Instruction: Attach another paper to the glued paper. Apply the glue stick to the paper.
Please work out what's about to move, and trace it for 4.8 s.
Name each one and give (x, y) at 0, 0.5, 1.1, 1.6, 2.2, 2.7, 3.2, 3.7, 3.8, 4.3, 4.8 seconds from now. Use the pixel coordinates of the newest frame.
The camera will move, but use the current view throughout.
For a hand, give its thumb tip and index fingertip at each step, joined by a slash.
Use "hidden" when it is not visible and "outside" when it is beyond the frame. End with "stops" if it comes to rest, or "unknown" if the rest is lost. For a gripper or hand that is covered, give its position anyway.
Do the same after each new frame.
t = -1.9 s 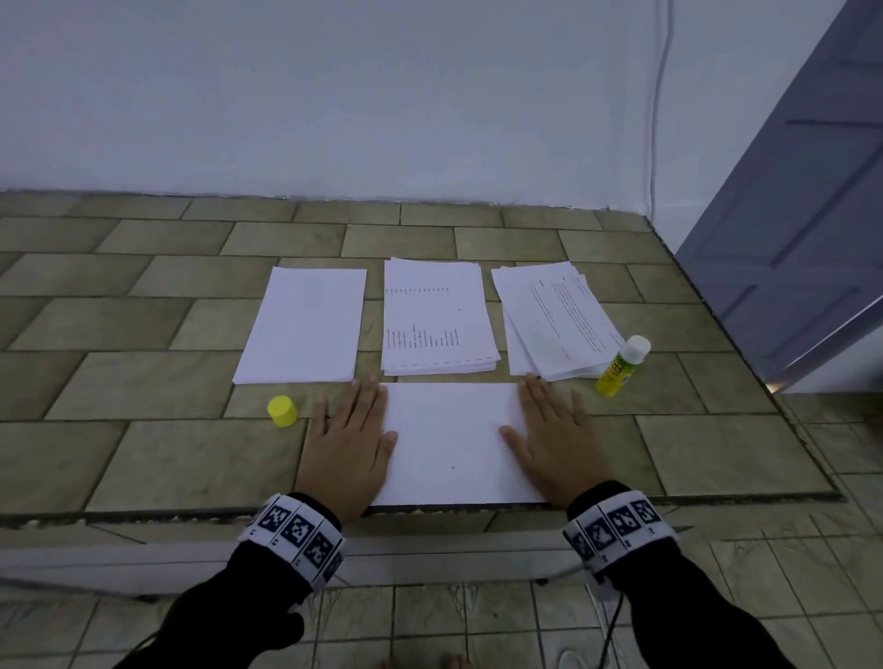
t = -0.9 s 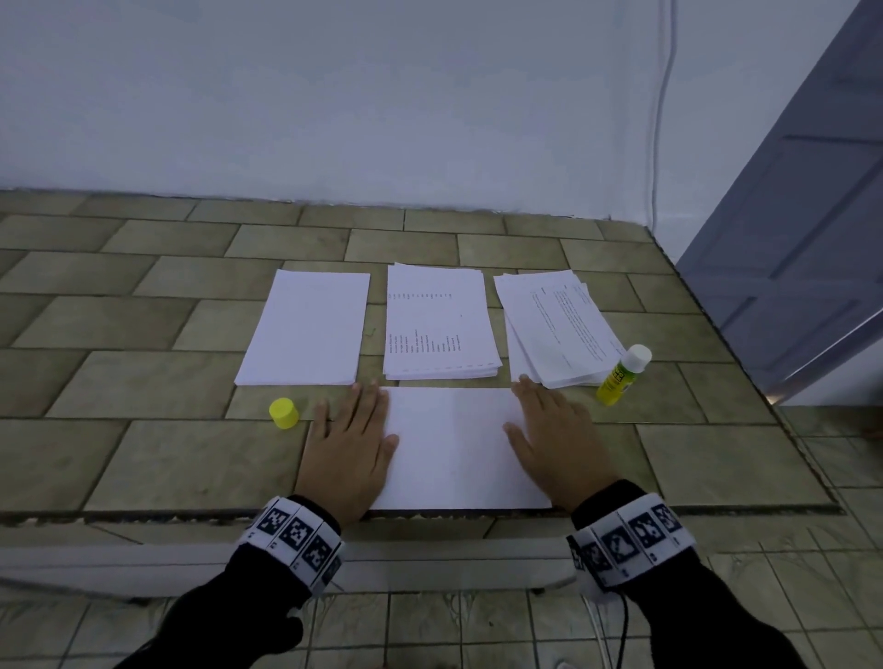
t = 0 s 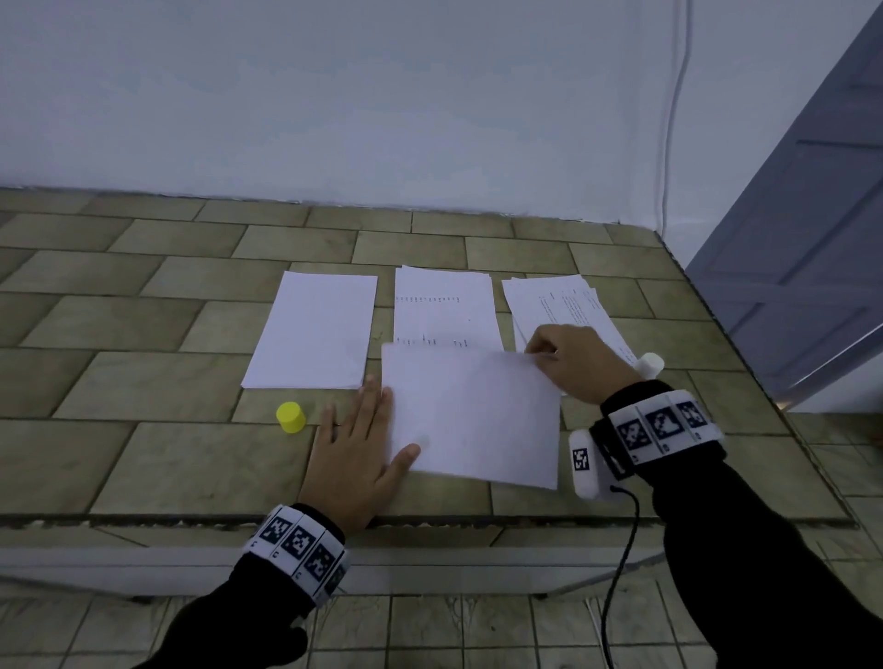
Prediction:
yellow glue stick: (647, 367) (647, 367) (647, 367) (647, 367) (619, 382) (618, 379) (591, 384) (504, 392) (489, 385) (455, 377) (414, 375)
plain white paper sheet: (472, 414) (448, 327) stops
blank sheet with punched edge: (315, 330) (315, 330) (315, 330) (315, 330) (323, 321) (354, 286) (478, 446) (476, 462) (462, 463) stops
left hand: (413, 441)/(387, 389) (416, 444)/(389, 393) (413, 442)/(390, 397) (400, 400)/(397, 372) (353, 371)/(320, 346) (354, 313)/(333, 285) (414, 495)/(440, 450) (420, 447)/(402, 385) (414, 448)/(398, 383) (410, 469)/(396, 417) (425, 452)/(393, 396)
right hand: (539, 349)/(529, 354) (502, 348)/(500, 338) (487, 354)/(491, 344) (601, 331)/(640, 294) (605, 389)/(621, 366) (602, 390)/(619, 364) (572, 387)/(579, 360) (482, 397)/(493, 361) (470, 394)/(479, 359) (441, 388)/(446, 367) (404, 384)/(415, 373)

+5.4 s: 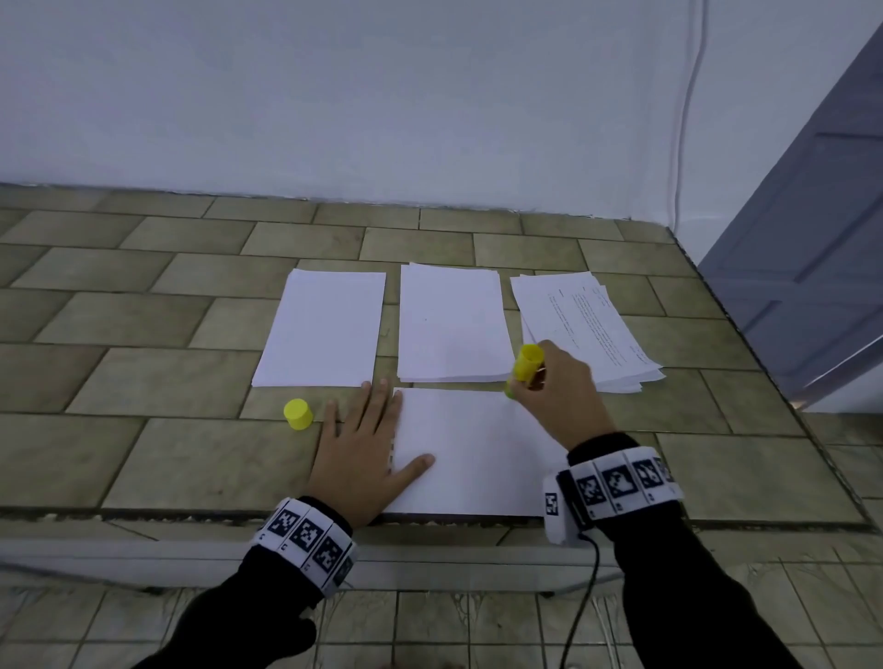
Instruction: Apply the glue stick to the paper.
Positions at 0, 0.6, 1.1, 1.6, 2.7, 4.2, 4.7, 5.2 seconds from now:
yellow glue stick: (524, 370) (426, 397) (507, 407) (495, 426) (553, 449) (489, 463) (486, 376) (540, 439)
left hand: (430, 452)/(398, 390) (437, 463)/(398, 386) (436, 462)/(396, 388) (401, 435)/(395, 402) (398, 436)/(391, 399) (439, 465)/(394, 389) (438, 465)/(393, 384) (430, 463)/(388, 386)
right hand: (514, 377)/(525, 378) (413, 409)/(424, 407) (500, 413)/(514, 414) (476, 441)/(486, 431) (540, 463)/(542, 454) (476, 477)/(473, 459) (479, 388)/(492, 384) (529, 450)/(526, 433)

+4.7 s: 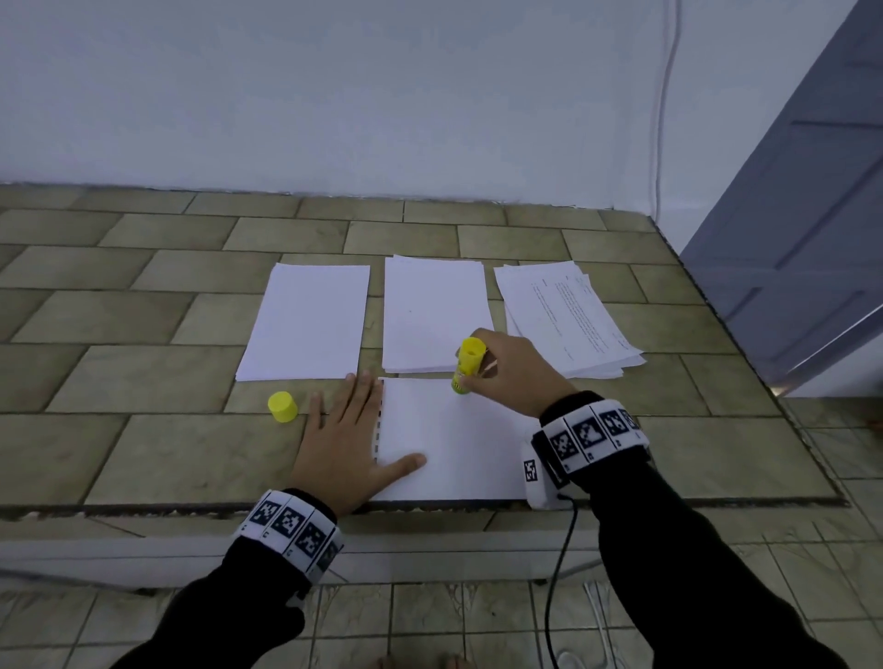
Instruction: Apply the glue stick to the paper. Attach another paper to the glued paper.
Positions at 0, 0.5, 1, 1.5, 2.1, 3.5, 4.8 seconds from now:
yellow glue stick: (468, 364) (520, 421) (518, 383) (549, 384) (629, 364) stops
printed text sheet: (567, 317) (567, 317) (567, 317) (567, 317) (567, 317) (558, 309) (459, 418)
left hand: (422, 453)/(378, 375) (415, 451)/(373, 377) (414, 453)/(371, 380) (413, 452)/(370, 376) (415, 451)/(374, 379) (400, 435)/(383, 380) (386, 421)/(398, 395)
right hand: (462, 376)/(475, 372) (511, 436)/(508, 419) (511, 397)/(524, 393) (545, 390)/(556, 361) (617, 379)/(643, 369) (536, 341)/(552, 334) (527, 447)/(527, 423)

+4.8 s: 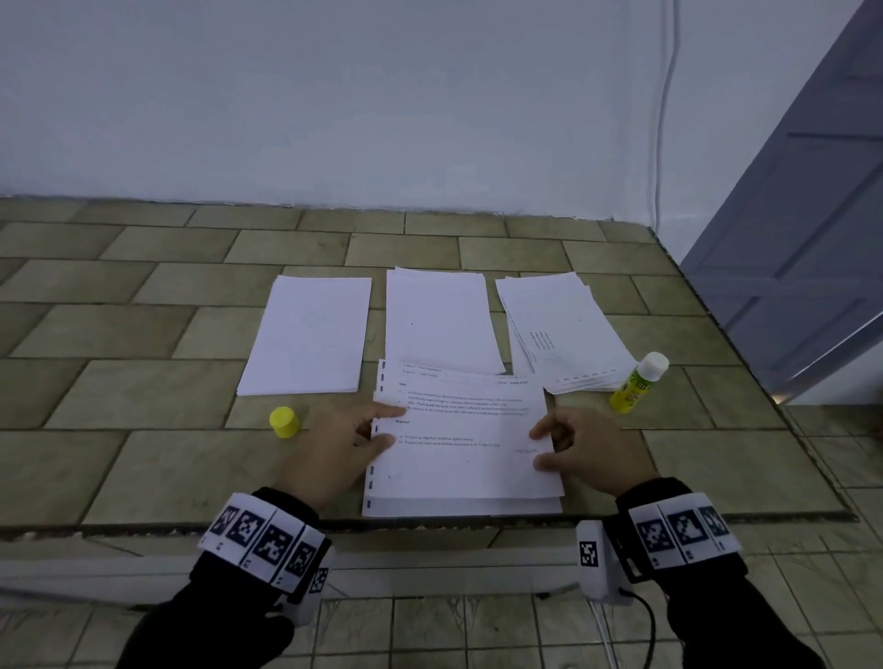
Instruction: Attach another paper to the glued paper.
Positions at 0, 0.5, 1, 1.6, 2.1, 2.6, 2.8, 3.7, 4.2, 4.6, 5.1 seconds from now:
printed text sheet: (464, 433) (462, 446) (462, 450) (461, 450) (461, 453) (505, 437) stops
left hand: (389, 436)/(401, 409) (388, 450)/(398, 427) (388, 455)/(396, 430) (386, 460)/(393, 434) (398, 450)/(394, 411) (406, 434)/(393, 404) (402, 439)/(391, 407) (396, 434)/(385, 405) (415, 441)/(382, 406) (409, 439)/(383, 407) (411, 440)/(387, 397)
right hand: (531, 462)/(531, 438) (533, 480)/(532, 448) (535, 484)/(531, 449) (535, 486)/(530, 450) (534, 484)/(525, 445) (412, 462)/(421, 410) (409, 457)/(421, 417) (400, 460)/(410, 420) (459, 438)/(476, 397) (482, 445)/(498, 392) (501, 423)/(493, 383)

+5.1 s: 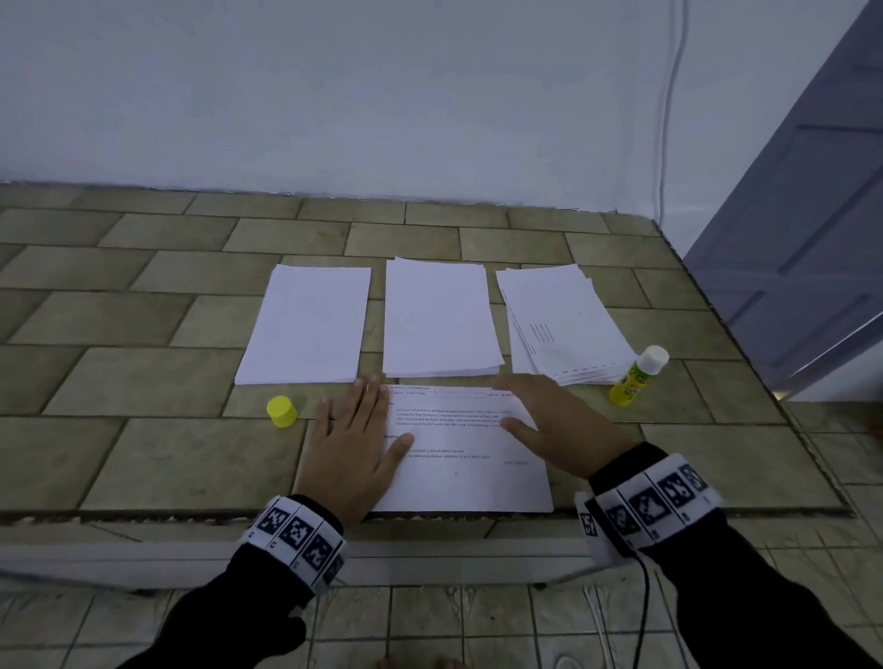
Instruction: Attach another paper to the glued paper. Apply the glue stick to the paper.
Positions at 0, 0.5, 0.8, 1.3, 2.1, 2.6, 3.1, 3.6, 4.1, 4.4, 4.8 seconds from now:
yellow glue stick: (639, 377) (639, 377) (639, 377) (639, 377) (639, 377) (639, 377) (628, 376) (616, 375) (589, 384) (555, 393) (481, 389)
printed text sheet: (457, 448) (462, 456) (472, 420) (446, 320) (438, 317) stops
blank sheet with punched edge: (308, 324) (308, 324) (308, 324) (308, 324) (308, 324) (308, 324) (313, 317) (337, 285) (473, 431) (461, 446) (437, 453)
left hand: (408, 430)/(385, 387) (415, 441)/(389, 384) (416, 440)/(386, 382) (416, 438)/(387, 392) (411, 441)/(397, 392) (358, 342)/(351, 321) (349, 364)/(313, 345) (323, 305)/(297, 295) (416, 471)/(439, 426) (387, 494)/(425, 436) (406, 445)/(381, 391)
right hand: (498, 415)/(491, 375) (510, 397)/(504, 387) (528, 359)/(517, 361) (498, 331)/(495, 326) (482, 328)/(494, 315) (604, 326)/(645, 287) (611, 376)/(635, 366) (607, 378)/(625, 362) (582, 385)/(596, 356) (549, 396)/(556, 364) (476, 395)/(488, 363)

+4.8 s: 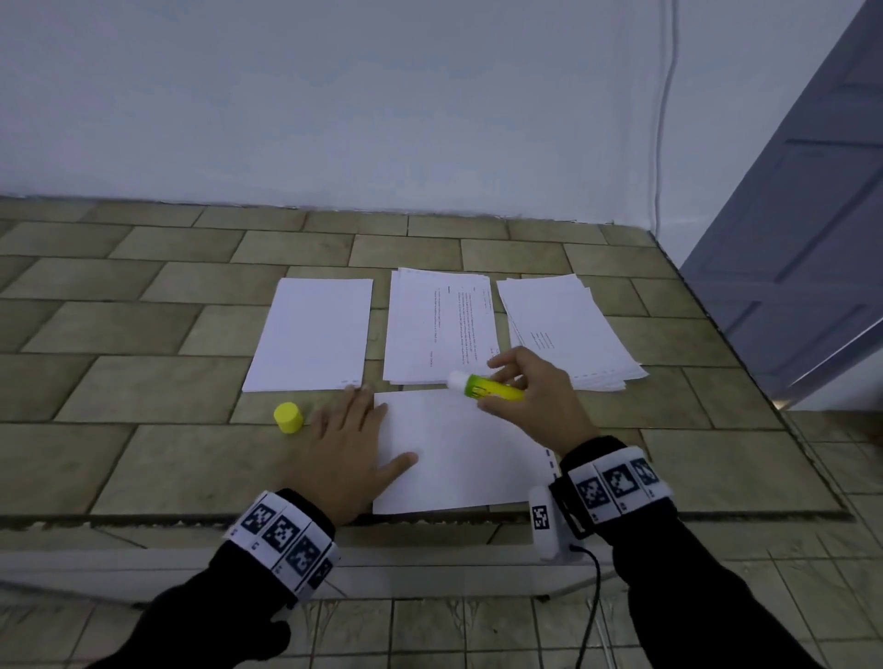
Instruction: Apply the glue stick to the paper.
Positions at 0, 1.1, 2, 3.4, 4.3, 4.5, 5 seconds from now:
yellow glue stick: (486, 388) (416, 369) (400, 401) (399, 463) (494, 447) (416, 459) (402, 380)
left hand: (411, 449)/(385, 398) (408, 454)/(379, 397) (414, 463)/(381, 395) (385, 437)/(378, 400) stops
right hand: (478, 401)/(491, 369) (413, 386)/(420, 371) (396, 421)/(406, 409) (392, 478)/(393, 455) (481, 470)/(474, 437) (410, 478)/(412, 457) (401, 400)/(404, 383)

